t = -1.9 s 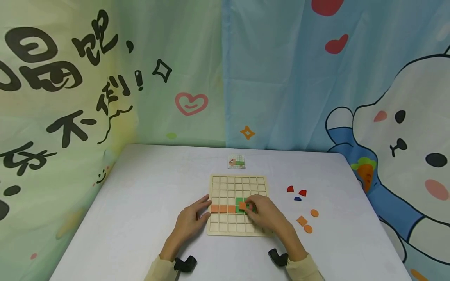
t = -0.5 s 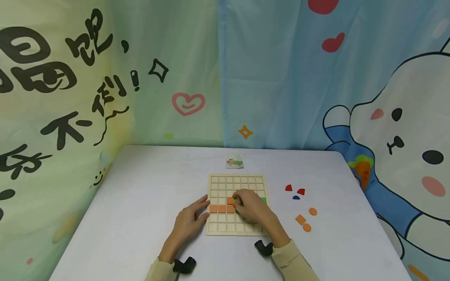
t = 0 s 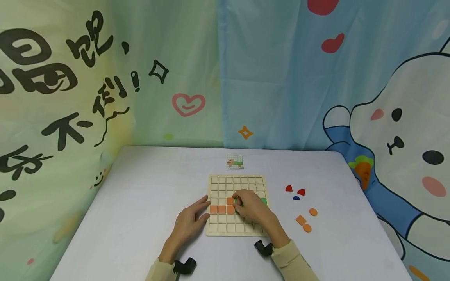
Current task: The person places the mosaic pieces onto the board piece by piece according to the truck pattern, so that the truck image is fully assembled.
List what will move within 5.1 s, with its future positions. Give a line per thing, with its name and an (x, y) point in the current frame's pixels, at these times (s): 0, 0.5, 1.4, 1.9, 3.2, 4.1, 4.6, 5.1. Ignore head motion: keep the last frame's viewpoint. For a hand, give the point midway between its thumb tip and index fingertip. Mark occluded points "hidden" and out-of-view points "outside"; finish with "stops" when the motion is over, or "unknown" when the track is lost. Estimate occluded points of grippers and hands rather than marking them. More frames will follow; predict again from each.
orange square tile: (301, 220) (301, 220) hidden hidden (300, 220) (297, 216) (288, 212) (280, 210)
right hand: (238, 200) (242, 201) (284, 208) (301, 216) (306, 222) (303, 217) (294, 212) (285, 210)

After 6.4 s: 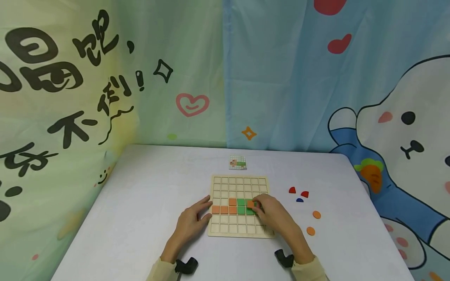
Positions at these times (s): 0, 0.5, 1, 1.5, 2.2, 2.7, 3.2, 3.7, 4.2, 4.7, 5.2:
orange square tile: (251, 205) (242, 199) (237, 197) (235, 195) stops
right hand: (257, 204) (249, 198) (244, 196) (242, 193) (240, 193) (239, 193) (243, 193) (257, 193) (277, 191) (292, 190) (297, 189)

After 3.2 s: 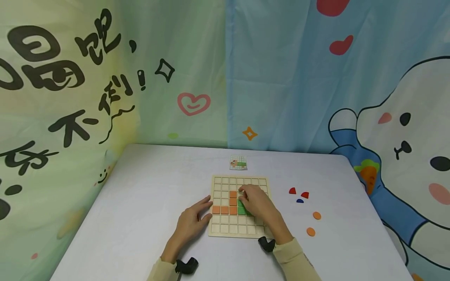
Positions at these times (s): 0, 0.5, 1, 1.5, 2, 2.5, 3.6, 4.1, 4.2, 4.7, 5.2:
red quarter-circle tile: (292, 191) (292, 191) (292, 191) (292, 191) (292, 191) (292, 191) (288, 190) (274, 193) (271, 193) (260, 194) (250, 194)
right hand: (243, 193) (258, 194) (277, 191) (292, 191) (298, 190) (297, 190) (294, 190) (280, 192) (278, 192) (267, 193) (257, 194)

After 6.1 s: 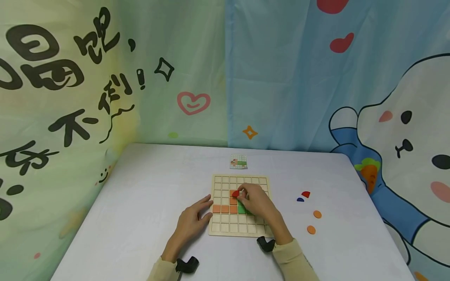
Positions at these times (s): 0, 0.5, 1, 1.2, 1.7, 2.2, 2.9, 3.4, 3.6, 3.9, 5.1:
red quarter-circle tile: (236, 194) (230, 194) (226, 193) stops
right hand: (242, 193) (236, 193) (233, 191) (233, 191) (233, 191) (233, 191) (250, 188) (271, 189) (279, 189) (290, 191) (312, 195)

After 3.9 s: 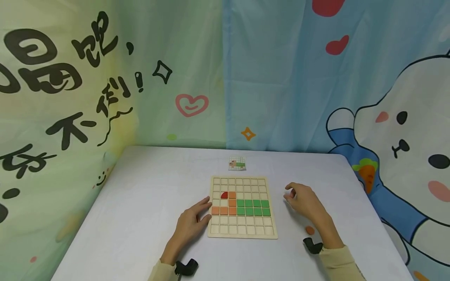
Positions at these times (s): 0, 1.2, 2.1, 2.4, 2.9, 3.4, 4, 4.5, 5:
red quarter-circle tile: (305, 195) (305, 195) (304, 194) (303, 195) (291, 194) (273, 197) (251, 200) (238, 201) (223, 202)
right hand: (289, 192) (310, 196) (311, 196) (309, 196) (297, 196) (280, 198) (258, 200) (244, 200) (231, 201)

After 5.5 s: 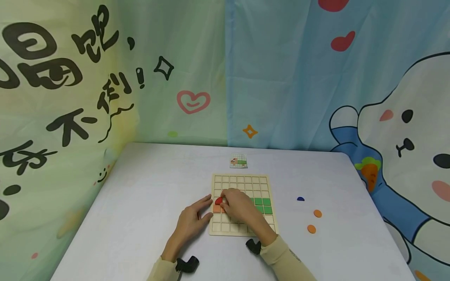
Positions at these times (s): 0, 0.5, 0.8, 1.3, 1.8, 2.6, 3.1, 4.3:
right hand: (226, 199) (225, 199) (225, 199) (228, 198) (247, 197) (282, 198) (299, 199) (305, 199)

